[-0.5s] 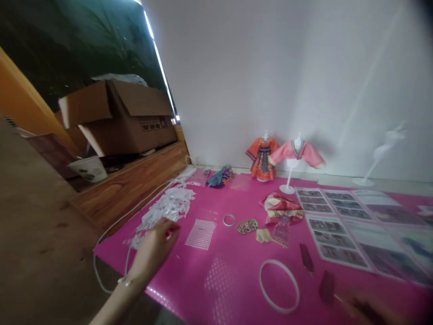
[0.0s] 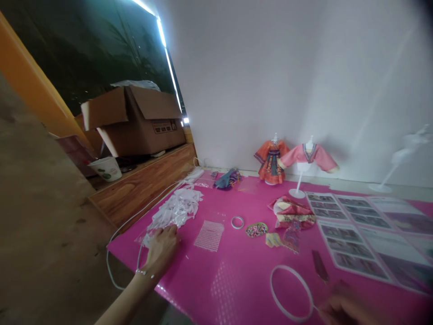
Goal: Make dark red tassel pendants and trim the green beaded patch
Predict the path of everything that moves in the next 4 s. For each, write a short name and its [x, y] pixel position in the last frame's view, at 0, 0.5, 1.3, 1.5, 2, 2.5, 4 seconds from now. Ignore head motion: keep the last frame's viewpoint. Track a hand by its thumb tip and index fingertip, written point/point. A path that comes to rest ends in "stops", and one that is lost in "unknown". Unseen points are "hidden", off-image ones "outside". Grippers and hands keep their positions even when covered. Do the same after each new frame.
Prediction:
small white tape strip: hidden [269, 284] [242, 258] [243, 264] [251, 268] [257, 270] [324, 279]
left hand: [184, 240]/[180, 239] [199, 240]/[199, 248] [246, 256]/[241, 264] [237, 249]/[233, 259] [254, 266]/[248, 275] [261, 270]/[259, 276] [183, 236]/[180, 236]

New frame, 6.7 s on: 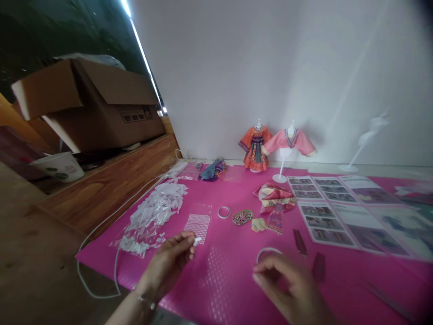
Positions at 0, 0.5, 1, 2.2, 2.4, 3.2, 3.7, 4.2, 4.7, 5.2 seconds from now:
small white tape strip: hidden [251, 251] [254, 249] [258, 246] [254, 250] [255, 248] [257, 246] [253, 241] [255, 250] [253, 253]
white backing paper scrap: [197, 240] [247, 256] [251, 258] [253, 254] [252, 254] hidden hidden hidden hidden hidden
left hand: [196, 242]/[193, 237] [249, 252]/[245, 251] [255, 254]/[250, 254] [255, 251]/[249, 248] [253, 250]/[248, 247] [253, 246]/[250, 247] [253, 253]/[261, 256] [253, 241]/[254, 249] [263, 255]/[258, 261] [257, 253]/[255, 261]
right hand: [258, 272]/[257, 279] [250, 249]/[253, 262] [251, 251]/[254, 259] [254, 244]/[257, 257] [252, 249]/[256, 261] [253, 248]/[256, 260] [253, 244]/[262, 262] [257, 244]/[257, 256] [256, 250]/[257, 252] [257, 244]/[250, 250]

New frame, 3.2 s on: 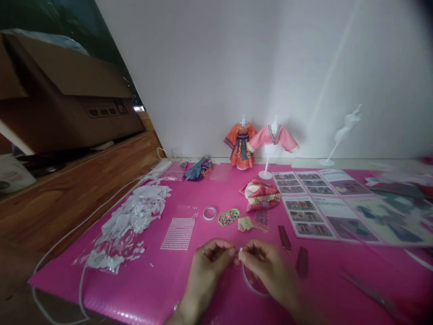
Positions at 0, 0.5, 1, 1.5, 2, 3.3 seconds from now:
left hand: [238, 251]/[235, 252] [238, 258]/[247, 261] [239, 245]/[239, 253] [248, 260]/[243, 267] [241, 258]/[240, 267] [181, 236]/[179, 245]
right hand: [238, 252]/[242, 265] [238, 248]/[247, 266] [242, 248]/[243, 261] [241, 255]/[242, 256] [242, 249]/[236, 255] [245, 256]/[237, 253]

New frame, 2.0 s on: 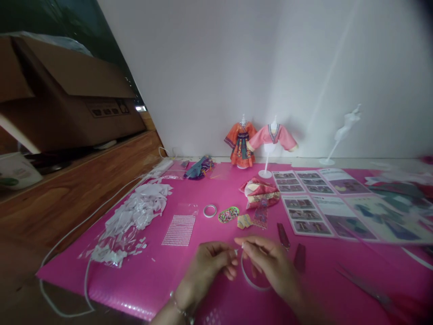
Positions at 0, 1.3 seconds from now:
left hand: [240, 253]/[238, 262] [182, 232]/[180, 240]

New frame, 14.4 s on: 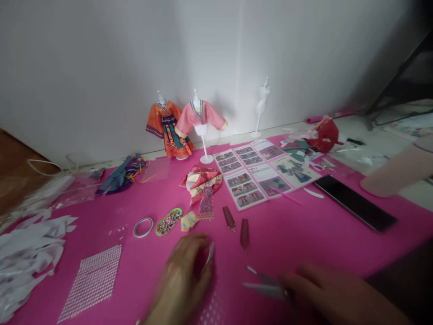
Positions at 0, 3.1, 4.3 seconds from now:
red-handled scissors: [290, 293] hidden outside
short white tape piece: [252, 270] [250, 300] [252, 314]
left hand: [208, 256]/[211, 250] [237, 296]/[248, 307] [236, 309]/outside

